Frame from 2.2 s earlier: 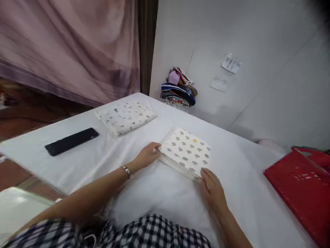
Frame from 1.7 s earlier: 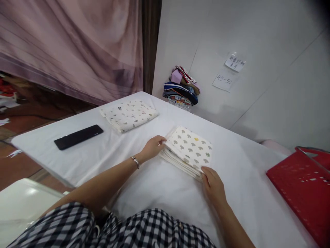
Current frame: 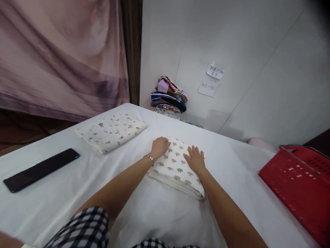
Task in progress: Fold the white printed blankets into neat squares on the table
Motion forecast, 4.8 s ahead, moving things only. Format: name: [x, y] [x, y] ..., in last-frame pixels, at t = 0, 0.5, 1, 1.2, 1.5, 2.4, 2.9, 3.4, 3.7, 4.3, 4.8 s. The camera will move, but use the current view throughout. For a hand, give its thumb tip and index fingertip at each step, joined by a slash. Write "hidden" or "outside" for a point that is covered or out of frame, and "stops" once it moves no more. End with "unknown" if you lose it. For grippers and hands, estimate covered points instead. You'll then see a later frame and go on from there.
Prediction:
left hand: [170, 143]/[168, 144] [171, 139]/[168, 141] [168, 138]/[166, 141] [168, 138]/[166, 142] [165, 137]/[164, 146] [166, 142]/[163, 147] [165, 146]/[162, 150] [165, 145]/[162, 150] [163, 146]/[158, 155] [160, 151]/[157, 159] [159, 157]/[156, 162]
right hand: [185, 155]/[189, 148] [185, 155]/[189, 148] [187, 154]/[191, 147] [187, 154]/[191, 148] [187, 154]/[191, 148] [190, 160]/[193, 153] [190, 160]/[193, 154] [184, 180]/[185, 170] [185, 182]/[185, 170] [184, 191]/[182, 175] [184, 196]/[181, 180]

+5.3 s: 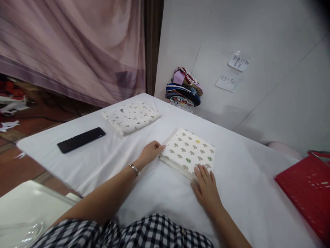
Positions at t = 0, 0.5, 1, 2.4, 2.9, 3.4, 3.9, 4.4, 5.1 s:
left hand: [164, 146]/[161, 148] [162, 149]/[160, 153] [163, 154]/[164, 150] [158, 154]/[158, 154] [167, 152]/[163, 155] [163, 151]/[163, 154] [164, 151]/[164, 153] [163, 151]/[159, 155] [164, 147]/[163, 146]
right hand: [195, 182]/[195, 168] [197, 184]/[196, 169] [199, 183]/[198, 171] [171, 153]/[168, 150] [173, 151]/[171, 144] [170, 156]/[168, 148] [167, 157]/[168, 146] [170, 152]/[170, 143] [167, 153]/[167, 151]

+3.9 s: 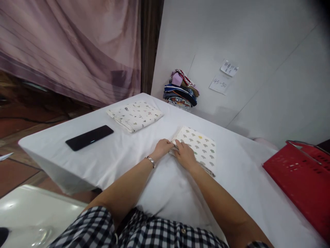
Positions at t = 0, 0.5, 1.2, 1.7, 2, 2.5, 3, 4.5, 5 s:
left hand: [172, 146]/[172, 148] [171, 145]/[168, 150] [172, 142]/[171, 142] [176, 145]/[173, 141] [173, 149]/[172, 140] [174, 142]/[172, 141] [172, 145]/[170, 141] [179, 144]/[179, 145] [181, 140]/[183, 141]
right hand: [176, 150]/[176, 140] [179, 146]/[178, 138] [177, 147]/[175, 145] [178, 144]/[178, 150] [179, 144]/[179, 150] [175, 150]/[174, 149] [211, 174]/[210, 164] [190, 141]/[187, 143] [186, 142]/[187, 144]

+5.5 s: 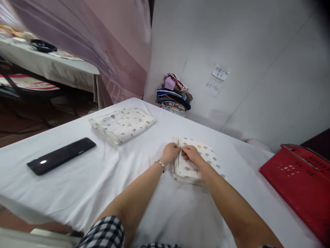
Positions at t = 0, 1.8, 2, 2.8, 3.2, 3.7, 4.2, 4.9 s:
left hand: [178, 148]/[178, 150] [174, 138]/[174, 142] [176, 146]/[175, 149] [176, 152]/[177, 155] [179, 154]/[179, 156] [176, 152]/[175, 153] [179, 154]/[180, 156] [179, 153]/[177, 154]
right hand: [183, 149]/[183, 153] [199, 146]/[198, 143] [185, 147]/[182, 148] [181, 149]/[180, 153] [178, 148]/[179, 153] [182, 150]/[180, 152] [180, 150]/[180, 153] [183, 151]/[181, 153]

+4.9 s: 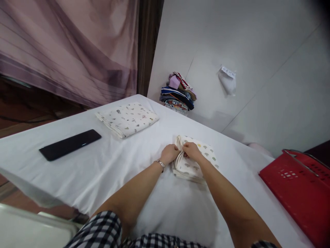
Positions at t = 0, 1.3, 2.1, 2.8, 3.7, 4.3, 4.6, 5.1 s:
left hand: [180, 151]/[178, 152] [176, 148]/[176, 142] [175, 149]/[176, 150] [179, 149]/[177, 152] [177, 149]/[177, 153] [177, 152]/[180, 153] [175, 149]/[175, 151] [176, 151]/[176, 150]

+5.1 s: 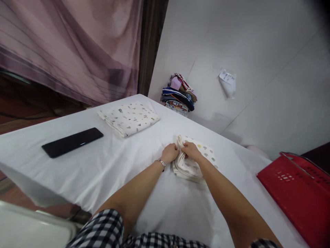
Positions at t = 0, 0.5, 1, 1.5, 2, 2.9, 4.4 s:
right hand: [183, 150]/[182, 149] [182, 150]/[182, 150] [183, 151]/[181, 149] [182, 151]/[181, 150] [182, 150]/[183, 152] [184, 152]/[182, 152] [180, 164]/[177, 155]

